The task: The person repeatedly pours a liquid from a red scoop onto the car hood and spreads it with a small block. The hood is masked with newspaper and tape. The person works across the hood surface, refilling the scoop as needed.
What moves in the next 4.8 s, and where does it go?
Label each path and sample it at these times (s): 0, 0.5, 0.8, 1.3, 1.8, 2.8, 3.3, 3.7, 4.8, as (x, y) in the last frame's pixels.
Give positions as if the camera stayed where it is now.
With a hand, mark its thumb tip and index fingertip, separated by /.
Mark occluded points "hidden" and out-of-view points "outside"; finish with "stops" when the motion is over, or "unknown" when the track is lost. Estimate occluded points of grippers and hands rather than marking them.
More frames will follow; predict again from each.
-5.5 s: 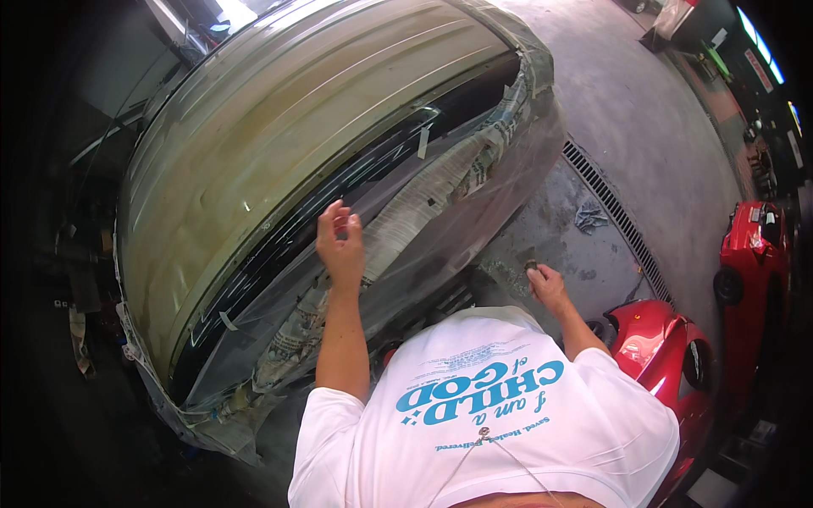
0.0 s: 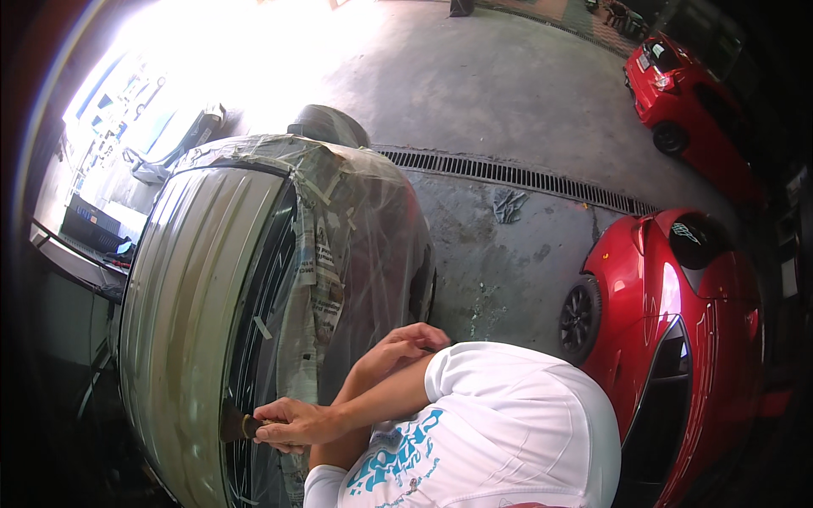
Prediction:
wooden-handled putty scraper: (245, 425) (241, 435) (241, 424) (243, 468) (253, 479) (331, 272) (300, 259) (311, 231) hidden
right hand: (259, 433)/(264, 440) (252, 442)/(260, 448) (248, 446)/(255, 452) (255, 476)/(265, 479) (262, 487)/(267, 487) (338, 270)/(334, 274) (306, 260)/(304, 256) (320, 237)/(316, 224) (277, 203)/(279, 199)

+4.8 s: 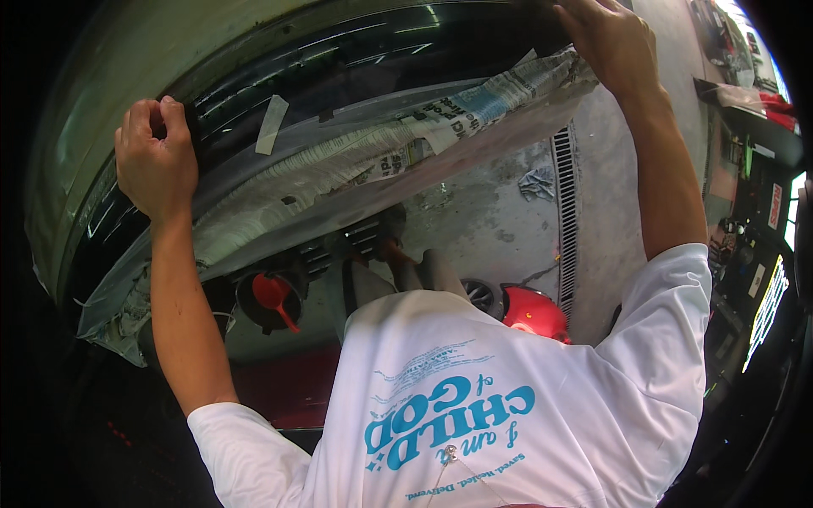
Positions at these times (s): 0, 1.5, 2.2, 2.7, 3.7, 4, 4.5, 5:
right hand: (566, 9)/(577, 13) outside (558, 3)/(574, 9) outside outside outside outside outside

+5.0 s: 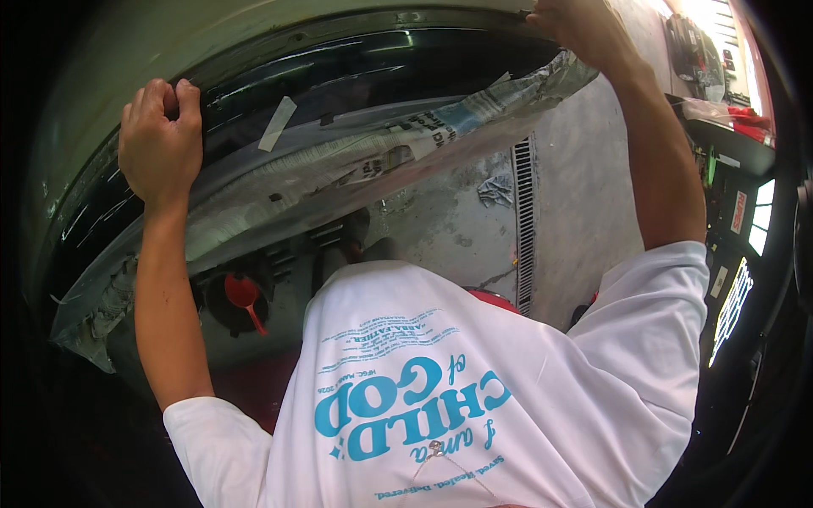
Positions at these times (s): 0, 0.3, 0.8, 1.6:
wooden-handled putty scraper: (530, 17) (527, 22) (539, 24) (557, 90)
right hand: (539, 19)/(549, 22) (534, 24)/(552, 27) (547, 33)/(559, 19) (560, 95)/(555, 92)

